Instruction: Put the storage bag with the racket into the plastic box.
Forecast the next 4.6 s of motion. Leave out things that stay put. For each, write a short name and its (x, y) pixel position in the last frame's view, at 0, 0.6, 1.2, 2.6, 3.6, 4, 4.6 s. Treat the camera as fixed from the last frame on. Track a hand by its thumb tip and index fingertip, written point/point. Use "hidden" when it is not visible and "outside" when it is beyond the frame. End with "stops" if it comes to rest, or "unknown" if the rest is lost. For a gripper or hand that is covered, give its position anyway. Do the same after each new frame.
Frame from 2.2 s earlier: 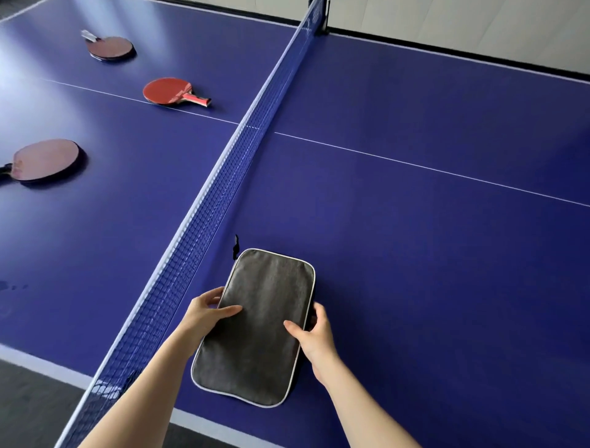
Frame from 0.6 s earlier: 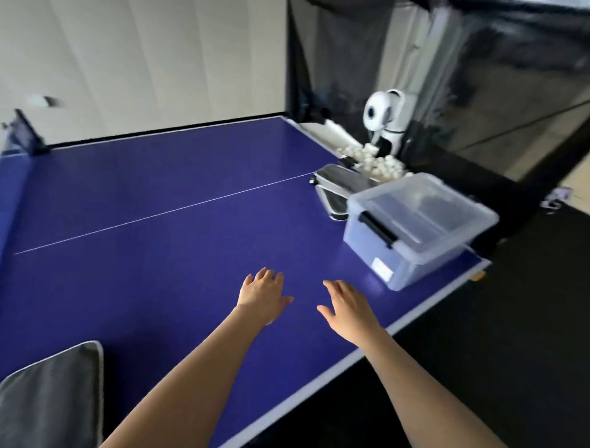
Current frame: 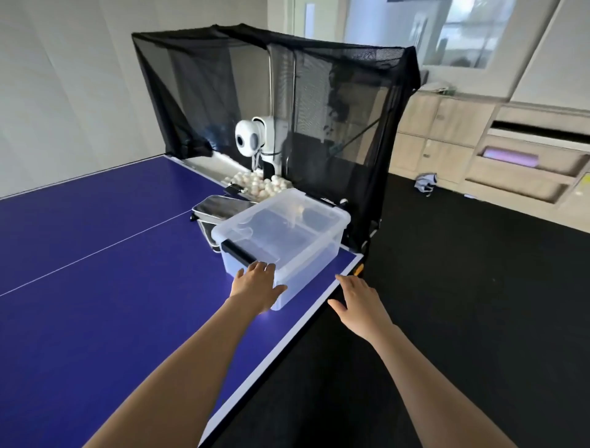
clear plastic box lid: (281, 228) (281, 228) (281, 228) (281, 228) (288, 225) (273, 208) (216, 218)
left hand: (285, 282)/(272, 261) (280, 230)/(268, 221) (246, 243)/(219, 240) (247, 247)/(237, 248) (255, 245)/(238, 244) (248, 231)/(232, 227) (182, 250)/(165, 244)
right hand: (330, 296)/(337, 270) (319, 230)/(323, 215) (314, 202)/(315, 193) (315, 202)/(312, 203) (318, 208)/(317, 201) (303, 192)/(303, 184) (250, 195)/(249, 188)

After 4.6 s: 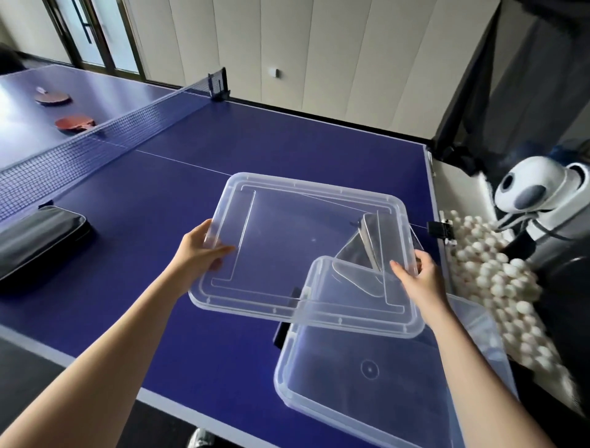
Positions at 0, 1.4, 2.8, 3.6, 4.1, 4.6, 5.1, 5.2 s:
gray zippered racket bag: (37, 242) (37, 242) (37, 242) (37, 242) (37, 242) (27, 245) (37, 223) (45, 222)
clear plastic box lid: (312, 249) (260, 213) (254, 212) stops
left hand: (234, 249)/(230, 230) (220, 208)/(214, 201) (162, 237)/(156, 217) outside (14, 237)/(14, 234) (15, 237)/(17, 234) (14, 216)/(25, 209) (24, 214)/(35, 206)
right hand: (391, 262)/(408, 252) (300, 227)/(307, 228) (227, 237)/(246, 220) (60, 251)/(95, 234) (30, 245)/(72, 248) (30, 239)/(68, 239) (43, 223)/(75, 218) (51, 224)/(80, 217)

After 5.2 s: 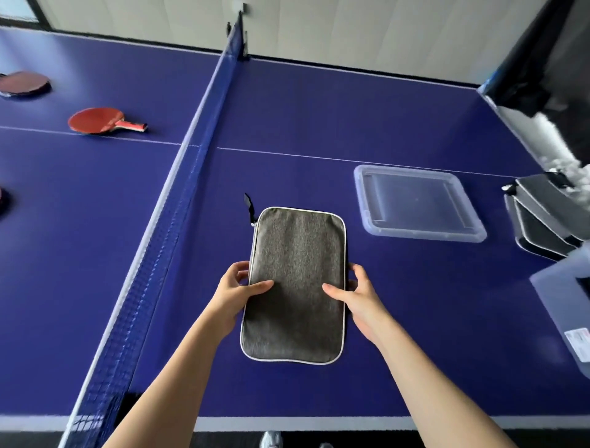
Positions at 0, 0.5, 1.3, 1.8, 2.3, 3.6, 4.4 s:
gray zippered racket bag: (295, 285) (511, 318) outside outside outside outside outside
left hand: (272, 283)/(259, 266) (467, 301)/(449, 275) outside outside outside outside/(570, 310) outside/(587, 291)
right hand: (321, 287)/(337, 266) (537, 333)/(554, 311) outside outside outside outside outside

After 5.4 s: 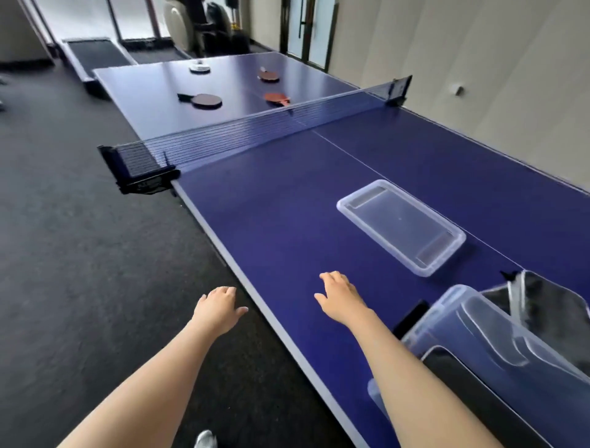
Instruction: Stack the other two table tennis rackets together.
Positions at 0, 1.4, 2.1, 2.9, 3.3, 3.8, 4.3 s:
left hand: (247, 305)/(234, 288) (65, 201)/(54, 199) (43, 154)/(42, 151) (143, 113)/(150, 109) (176, 110)/(185, 105) (211, 113)/(217, 110) (212, 117)/(217, 114)
right hand: (317, 290)/(322, 271) (89, 190)/(96, 184) (80, 154)/(93, 152) (157, 125)/(169, 127) (184, 120)/(196, 123) (226, 115)/(238, 114) (268, 106)/(280, 103)

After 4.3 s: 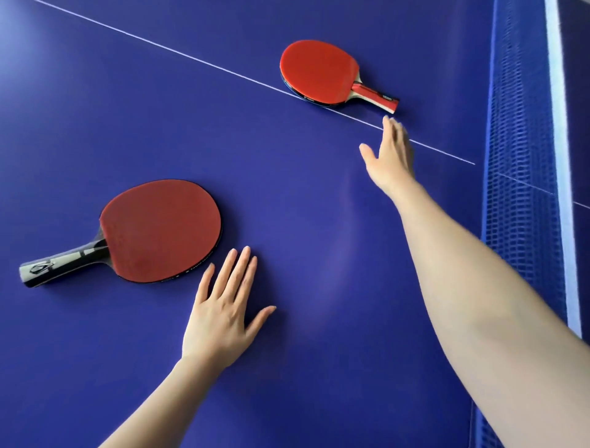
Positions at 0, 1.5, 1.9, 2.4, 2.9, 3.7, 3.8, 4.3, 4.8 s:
red racket with red-striped handle: (324, 74) (350, 226) (328, 348) (300, 408) (261, 419) (180, 402) (180, 402) (181, 392) (200, 424)
red racket with black handle: (155, 233) (155, 233) (166, 225) (155, 297) (181, 380) outside outside (159, 441) hidden
left hand: (269, 303)/(249, 260) (214, 301)/(211, 266) (77, 270)/(73, 249) (112, 397)/(78, 406) outside outside outside outside outside
right hand: (364, 143)/(390, 117) (335, 305)/(347, 312) (299, 425)/(309, 433) outside outside outside outside (224, 398)/(242, 388) outside/(259, 437)

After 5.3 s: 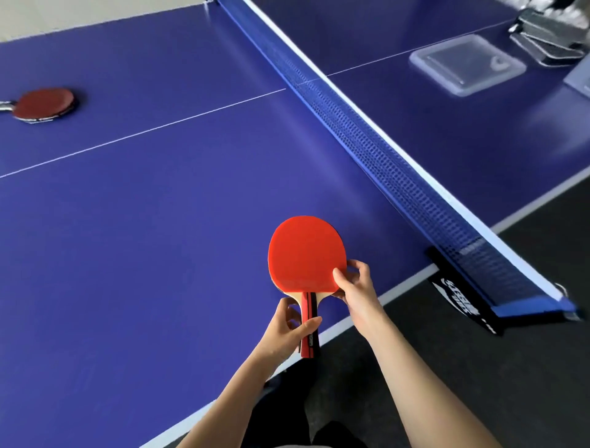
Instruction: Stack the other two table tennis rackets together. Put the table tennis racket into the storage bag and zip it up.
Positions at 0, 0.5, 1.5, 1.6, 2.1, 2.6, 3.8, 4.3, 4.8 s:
red racket with red-striped handle: (307, 262) (489, 381) outside outside (559, 192) (451, 170) (422, 181) (415, 176) (415, 176)
left hand: (320, 316)/(307, 305) outside/(489, 447) outside outside outside (520, 183)/(490, 188) (470, 192)/(452, 203) (493, 161)/(461, 151) (557, 135)/(531, 117)
right hand: (335, 267)/(344, 261) (539, 421)/(551, 416) outside outside outside (492, 157)/(490, 154) (461, 171)/(456, 167) (499, 154)/(489, 140) (576, 135)/(571, 118)

